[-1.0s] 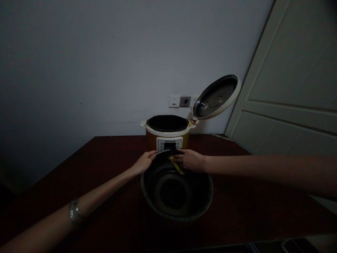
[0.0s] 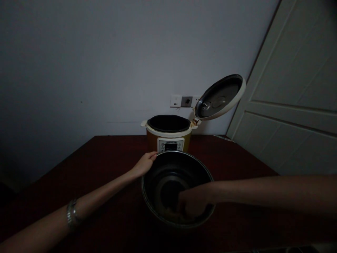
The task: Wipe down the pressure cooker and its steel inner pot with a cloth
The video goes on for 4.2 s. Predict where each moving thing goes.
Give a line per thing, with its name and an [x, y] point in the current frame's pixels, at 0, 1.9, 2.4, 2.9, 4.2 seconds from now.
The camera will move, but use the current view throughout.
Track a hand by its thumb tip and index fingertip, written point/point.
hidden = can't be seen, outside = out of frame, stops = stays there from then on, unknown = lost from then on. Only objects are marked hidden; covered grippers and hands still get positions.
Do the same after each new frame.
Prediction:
yellow cleaning cloth: [173, 214] hidden [179, 183] [148, 192] [151, 193]

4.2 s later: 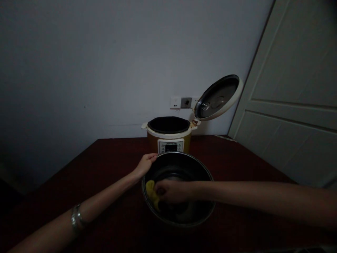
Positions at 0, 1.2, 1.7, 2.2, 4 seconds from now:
yellow cleaning cloth: [152, 193] [175, 212] [155, 197] [160, 160] [154, 170]
left hand: [159, 157]/[162, 156] [160, 157]/[161, 159] [159, 157]/[161, 158] [154, 150]/[160, 157] [160, 157]/[160, 160]
right hand: [158, 202]/[153, 206] [180, 214]/[183, 224] [158, 214]/[155, 202] [164, 161]/[160, 159] [151, 176]/[150, 173]

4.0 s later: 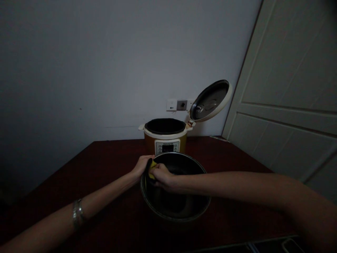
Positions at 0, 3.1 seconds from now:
yellow cleaning cloth: [152, 171] [173, 168]
right hand: [149, 177]/[148, 174] [182, 173]/[180, 177]

